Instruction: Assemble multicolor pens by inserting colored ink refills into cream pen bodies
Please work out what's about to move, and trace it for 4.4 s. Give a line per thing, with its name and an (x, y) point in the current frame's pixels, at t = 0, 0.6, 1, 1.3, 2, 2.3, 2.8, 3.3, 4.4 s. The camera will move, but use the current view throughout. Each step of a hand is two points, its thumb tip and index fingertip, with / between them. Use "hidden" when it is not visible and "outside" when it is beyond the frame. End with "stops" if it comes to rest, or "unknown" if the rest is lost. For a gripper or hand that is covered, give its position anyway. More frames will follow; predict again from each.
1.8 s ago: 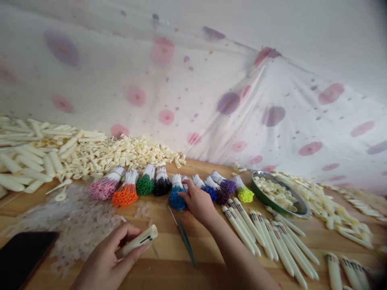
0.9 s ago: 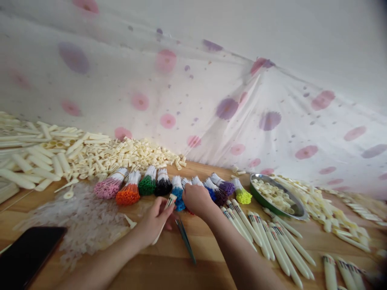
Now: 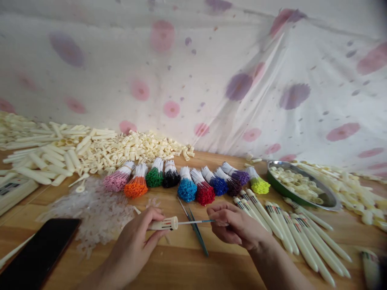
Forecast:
cream pen body: (159, 225) (162, 229) (162, 230) (163, 231) (163, 232) (163, 232) (164, 235) (161, 231) (157, 225)
teal tweezers: (198, 231) (198, 231) (198, 231) (198, 231) (198, 231) (198, 231) (198, 231) (191, 217) (187, 238)
light blue ink refill: (195, 222) (195, 224) (193, 225) (193, 228) (193, 229) (191, 230) (184, 234) hidden hidden
left hand: (161, 226)/(163, 223) (163, 232)/(165, 228) (165, 233)/(167, 228) (164, 234)/(166, 230) (165, 235)/(166, 230) (165, 236)/(166, 231) (166, 237)/(169, 232) (165, 234)/(166, 229) (149, 225)/(158, 223)
right hand: (214, 219)/(226, 224) (209, 219)/(222, 224) (205, 222)/(217, 227) (205, 225)/(217, 230) (206, 224)/(216, 230) (201, 226)/(214, 233) (185, 227)/(193, 243) (190, 221)/(193, 218) (178, 247)/(185, 250)

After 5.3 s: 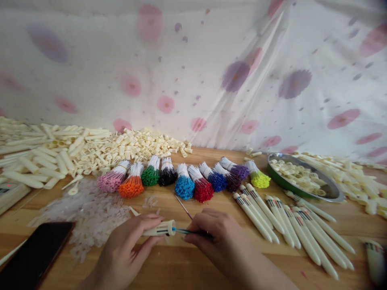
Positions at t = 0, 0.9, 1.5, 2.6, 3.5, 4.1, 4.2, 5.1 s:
cream pen body: (156, 230) (158, 236) (158, 245) (159, 246) (161, 248) (162, 245) (159, 242) (164, 247)
teal tweezers: (192, 233) (188, 235) (185, 249) (185, 249) (187, 250) (190, 249) (191, 246) (188, 244)
left hand: (156, 233)/(160, 224) (159, 239)/(164, 230) (156, 248)/(163, 242) (157, 249)/(162, 242) (160, 250)/(167, 241) (162, 251)/(165, 240) (163, 249)/(162, 239) (167, 257)/(167, 242)
right hand: (187, 236)/(192, 243) (193, 239)/(194, 250) (190, 250)/(190, 260) (189, 247)/(190, 254) (193, 248)/(196, 265) (199, 246)/(202, 265) (194, 243)/(201, 260) (197, 237)/(191, 245)

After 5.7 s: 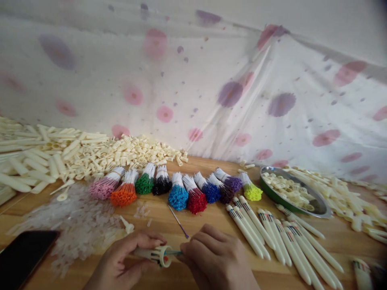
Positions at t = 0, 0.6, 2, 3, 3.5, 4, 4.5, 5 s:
cream pen body: (152, 255) (156, 258) (143, 233) (147, 240) (145, 241) (149, 247) (151, 251) (147, 242)
teal tweezers: (179, 254) (180, 255) (184, 229) (184, 229) (184, 229) (184, 229) (184, 229) (182, 226)
red ink refill: hidden hidden hidden (198, 208) (184, 242) (180, 248) (172, 253) (163, 241)
left hand: (150, 258)/(157, 248) (155, 260)/(163, 251) (148, 236)/(145, 231) (145, 243)/(151, 235) (146, 242)/(150, 234) (149, 247)/(154, 242) (153, 252)/(156, 247) (146, 244)/(151, 237)
right hand: (185, 244)/(186, 259) (188, 248)/(190, 269) (197, 194)/(201, 207) (218, 216)/(228, 235) (206, 243)/(221, 260) (197, 250)/(211, 266) (173, 264)/(179, 260) (177, 230)/(184, 223)

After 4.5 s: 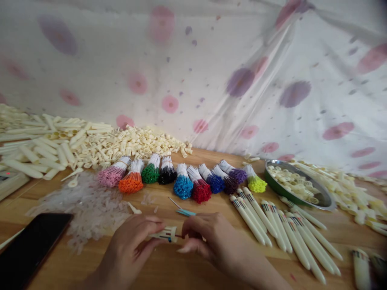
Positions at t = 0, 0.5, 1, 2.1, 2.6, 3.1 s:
cream pen body: (159, 234) (156, 226) (150, 219) (148, 218) (155, 225) (158, 231)
teal tweezers: (188, 213) (187, 214) (198, 197) (179, 228) (182, 228) (182, 234)
red ink refill: (179, 236) (170, 226) (165, 216) (164, 217) hidden hidden
left hand: (162, 235)/(164, 231) (155, 227)/(159, 222) (150, 220)/(154, 212) (141, 219)/(152, 216) (153, 228)/(160, 216) (158, 235)/(163, 223)
right hand: (181, 246)/(186, 243) (182, 216)/(188, 211) (197, 197)/(195, 199) (176, 229)/(176, 242) (186, 227)/(187, 239) (189, 236)/(191, 253)

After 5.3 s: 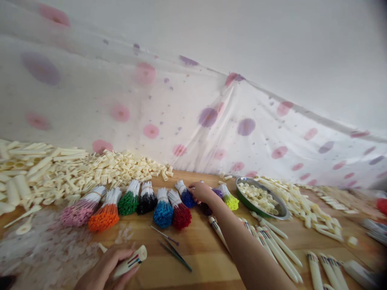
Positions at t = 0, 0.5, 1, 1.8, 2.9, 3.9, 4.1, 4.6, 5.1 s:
cream pen body: hidden hidden hidden (115, 279) (114, 282) (128, 281) (128, 284) (129, 287) outside
dark brown ink refill: hidden hidden hidden (151, 267) (146, 258) (158, 262) (158, 264) (159, 264) (153, 275)

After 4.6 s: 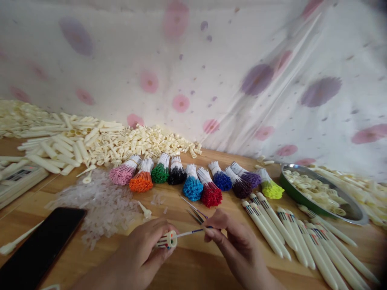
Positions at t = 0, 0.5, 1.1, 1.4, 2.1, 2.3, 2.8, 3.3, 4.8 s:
teal tweezers: (200, 219) (200, 219) (200, 219) (200, 220) (201, 245) (191, 267) (197, 266) (199, 269) (200, 259)
dark brown ink refill: (192, 232) (187, 240) hidden hidden hidden hidden hidden hidden hidden
left hand: (172, 245)/(176, 244) (172, 251)/(184, 244) (174, 249)/(175, 249) (168, 245)/(167, 242) (160, 242)/(161, 248) (153, 238)/(166, 239) (159, 232)/(172, 230) (157, 233)/(170, 232) unknown
right hand: (207, 227)/(207, 240) (195, 241)/(191, 247) (196, 248)/(192, 231) (196, 224)/(199, 215) (199, 250)/(202, 258) (189, 277)/(202, 284) (192, 267)/(196, 280) (191, 269)/(194, 282) (205, 261)/(203, 274)

